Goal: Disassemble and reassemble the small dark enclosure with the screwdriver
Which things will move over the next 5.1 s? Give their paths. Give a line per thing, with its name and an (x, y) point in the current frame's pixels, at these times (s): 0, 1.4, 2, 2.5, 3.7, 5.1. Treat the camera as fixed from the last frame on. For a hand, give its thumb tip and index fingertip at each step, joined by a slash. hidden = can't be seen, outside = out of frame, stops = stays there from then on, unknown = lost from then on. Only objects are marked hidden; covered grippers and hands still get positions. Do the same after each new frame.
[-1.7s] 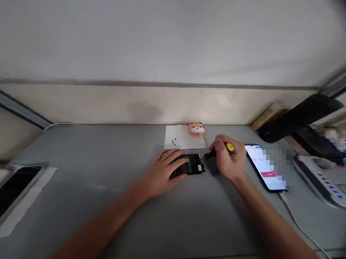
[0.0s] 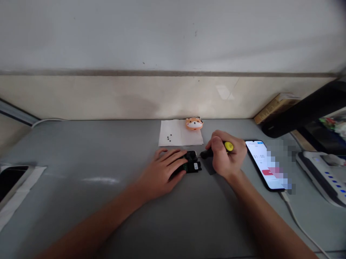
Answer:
black and yellow screwdriver: (213, 151) (213, 153) (220, 142) (224, 140) (196, 150) (182, 135)
tiny black screw: hidden hidden (181, 155) hidden (183, 136) hidden
left hand: (184, 170)/(188, 162) (182, 168)/(188, 162) (176, 154)/(177, 157) (187, 136)/(185, 137) (169, 153)/(172, 155) (170, 156)/(174, 156)
right hand: (214, 137)/(213, 155) (214, 138)/(212, 157) (233, 127)/(219, 141) (242, 126)/(221, 137) (200, 137)/(195, 150) (179, 125)/(186, 121)

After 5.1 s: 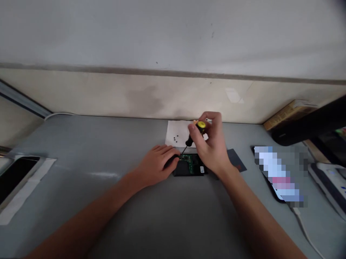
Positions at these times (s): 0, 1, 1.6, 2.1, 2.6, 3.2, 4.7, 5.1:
left hand: (177, 157)/(180, 157) (175, 157)/(177, 161) (175, 157)/(175, 163) (175, 158)/(174, 164) (175, 158)/(173, 164) (174, 159)/(174, 164) stops
right hand: (190, 127)/(197, 124) (205, 118)/(197, 124) (206, 120)/(199, 133) (206, 121)/(200, 130) (215, 113)/(200, 131) (217, 112)/(200, 130) (210, 119)/(206, 131) (220, 114)/(204, 125)

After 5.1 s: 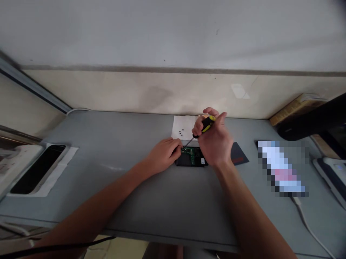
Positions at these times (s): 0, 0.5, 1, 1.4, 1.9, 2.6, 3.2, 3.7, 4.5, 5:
right hand: (222, 105)/(207, 116) (219, 106)/(205, 121) (217, 107)/(203, 121) (212, 110)/(203, 122) (206, 113)/(207, 124) (207, 111)/(207, 123) (215, 106)/(203, 121) (219, 108)/(202, 126) stops

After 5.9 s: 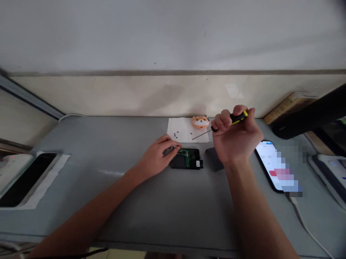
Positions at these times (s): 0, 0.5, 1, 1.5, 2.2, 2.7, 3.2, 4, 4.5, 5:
black and yellow screwdriver: (222, 124) (229, 125) (234, 125) (211, 129) (224, 127) (231, 152) (238, 176) (229, 174) (227, 174) (225, 178)
green circuit board: (191, 159) (191, 159) (193, 157) (192, 158) (192, 158) (190, 156) (194, 161) (193, 155) (195, 159) (209, 199)
tiny black screw: (180, 146) (189, 136) hidden hidden hidden (192, 134) stops
left hand: (179, 146)/(180, 148) (188, 135)/(186, 136) (195, 166)/(198, 149) (188, 150)/(194, 145) (189, 132)/(190, 136) (195, 164)/(196, 148) (197, 166)/(200, 156) (195, 166)/(196, 148) (199, 170)/(201, 153) (216, 215)/(222, 193)
right hand: (256, 98)/(238, 118) (265, 104)/(239, 120) (263, 103)/(241, 120) (229, 109)/(221, 128) (244, 115)/(239, 125) (277, 119)/(254, 134) (228, 170)/(222, 162) (220, 178)/(212, 160) (218, 178)/(211, 159) (222, 178)/(211, 160)

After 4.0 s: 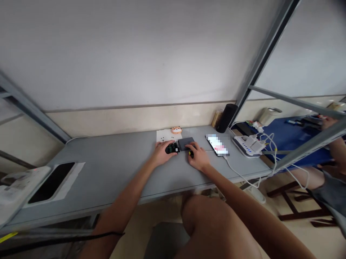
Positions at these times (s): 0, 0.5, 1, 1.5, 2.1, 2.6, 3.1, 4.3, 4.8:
black and yellow screwdriver: (194, 152) (193, 153) (193, 155) (193, 156) (192, 156) (192, 155) (194, 155) (195, 154) (204, 160)
green circuit board: (174, 147) (175, 148) (185, 167) (182, 166) (180, 163) stops
left hand: (175, 153)/(174, 142) (178, 154)/(177, 143) (189, 173)/(191, 161) (185, 176)/(187, 160) (161, 147)/(163, 149) (161, 147)/(163, 149) (160, 145)/(163, 146) (148, 145)/(152, 145) unknown
right hand: (190, 155)/(184, 147) (189, 156)/(184, 147) (191, 156)/(184, 148) (191, 157)/(184, 148) (191, 157)/(183, 149) (189, 157)/(182, 150) (191, 156)/(184, 151) (192, 154)/(186, 150) (199, 157)/(195, 157)

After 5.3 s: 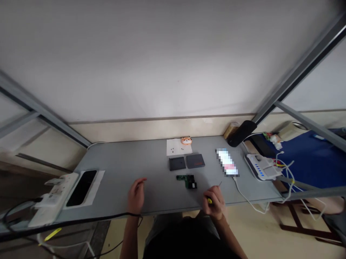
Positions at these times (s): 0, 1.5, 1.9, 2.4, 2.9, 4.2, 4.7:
black and yellow screwdriver: (212, 197) (199, 193) (194, 184) (196, 180) stops
right hand: (206, 195)/(202, 197) (191, 191)/(191, 194) (190, 184)/(185, 182) (191, 181)/(186, 179) stops

